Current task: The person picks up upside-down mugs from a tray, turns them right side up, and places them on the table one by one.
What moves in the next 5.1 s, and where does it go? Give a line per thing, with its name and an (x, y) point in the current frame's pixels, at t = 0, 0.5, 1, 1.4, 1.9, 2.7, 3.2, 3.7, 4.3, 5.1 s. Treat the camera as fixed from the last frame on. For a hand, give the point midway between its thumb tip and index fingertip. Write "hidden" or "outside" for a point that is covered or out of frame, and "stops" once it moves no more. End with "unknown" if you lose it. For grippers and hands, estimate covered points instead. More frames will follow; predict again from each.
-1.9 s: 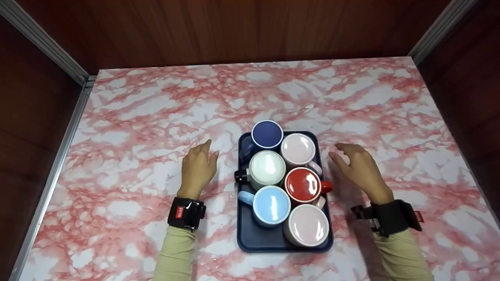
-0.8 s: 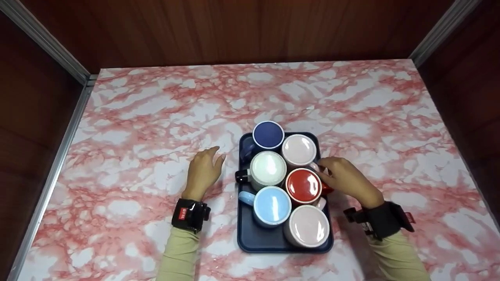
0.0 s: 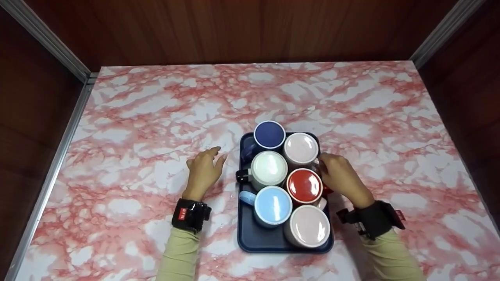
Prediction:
light pink mug: (301, 151) (301, 151) (305, 149) (310, 142) (314, 130) (305, 126) (302, 126) (296, 128) (291, 131) (280, 130)
left hand: (228, 149) (227, 149) (228, 147) (231, 146) (244, 146) (285, 160) (290, 154) (289, 150) (288, 152) (276, 150)
right hand: (325, 166) (328, 164) (331, 163) (333, 155) (335, 148) (321, 151) (315, 151) (309, 152) (304, 158) (307, 156)

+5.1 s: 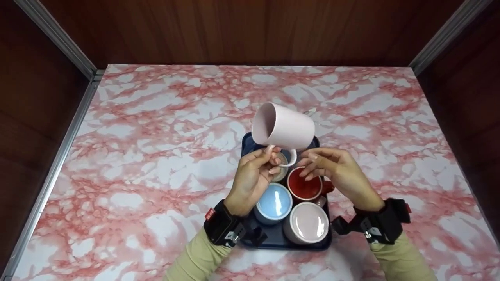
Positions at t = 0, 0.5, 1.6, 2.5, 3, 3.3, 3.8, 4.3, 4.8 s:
light pink mug: (283, 126) (248, 115) (218, 117) stops
left hand: (278, 146) (251, 136) (226, 132) (225, 130) (226, 129) (225, 128) (224, 128) (221, 132) (249, 138)
right hand: (309, 153) (330, 149) (333, 151) (338, 152) (336, 152) (335, 153) (333, 154) stops

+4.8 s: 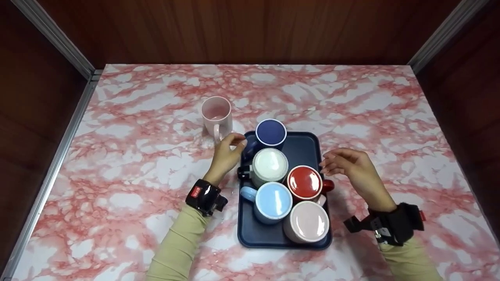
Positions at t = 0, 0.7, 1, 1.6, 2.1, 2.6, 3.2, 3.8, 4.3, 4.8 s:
dark blue mug: (270, 137) (270, 137) (270, 137) (270, 136) (273, 134) (272, 132) (270, 128) (273, 117) (289, 120) (303, 126)
left hand: (248, 137) (259, 141) (260, 142) (259, 143) (262, 139) (262, 137) (260, 131) (262, 123) (273, 126) (283, 132)
right hand: (330, 154) (327, 156) (327, 157) (328, 161) (326, 165) (326, 165) (326, 162) (323, 157) (312, 159) (304, 160)

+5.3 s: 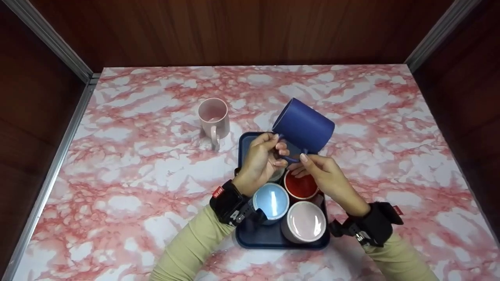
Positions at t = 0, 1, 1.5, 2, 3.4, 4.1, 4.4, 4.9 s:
dark blue mug: (303, 127) (309, 126) (310, 126) (310, 127) (292, 114) (273, 110) (265, 107) (258, 106)
left hand: (281, 135) (290, 141) (296, 144) (297, 144) (240, 142) (228, 150) stops
right hand: (299, 157) (309, 156) (315, 154) (313, 151) (304, 140) (285, 129) (277, 122) (271, 117)

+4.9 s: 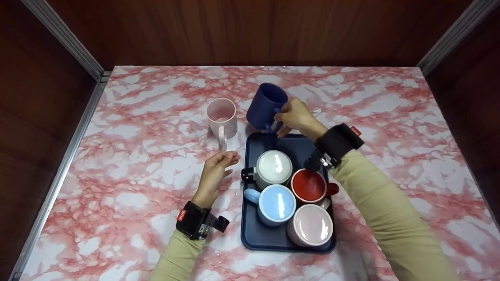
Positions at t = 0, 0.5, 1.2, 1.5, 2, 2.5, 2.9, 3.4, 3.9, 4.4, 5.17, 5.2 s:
dark blue mug: (266, 107) (262, 108) (258, 111) (257, 111) (253, 113) stops
left hand: (239, 151) (239, 151) (239, 151) (239, 151) (239, 152) (240, 151) (241, 150) (248, 147) (254, 153) (257, 162) (259, 168) (259, 168)
right hand: (280, 118) (275, 116) (271, 121) (269, 122) (267, 126) (266, 129) (264, 126) (272, 119) (288, 123) (301, 134) (313, 147) (313, 148)

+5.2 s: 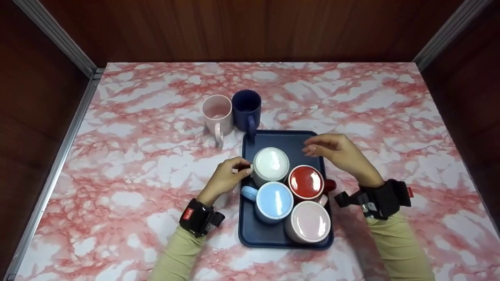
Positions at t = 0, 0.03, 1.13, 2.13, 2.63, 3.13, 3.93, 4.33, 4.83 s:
white ribbed mug with black handle: (271, 166) (271, 166) (273, 165) (270, 158) (270, 147) (277, 138) (283, 120) (284, 117) (289, 112)
left hand: (256, 165) (256, 165) (258, 169) (258, 160) (258, 152) (263, 146) (266, 136) (267, 135) (272, 134)
right hand: (310, 144) (310, 144) (306, 148) (300, 153) (295, 158) (290, 158) (281, 158) (285, 150) (294, 146)

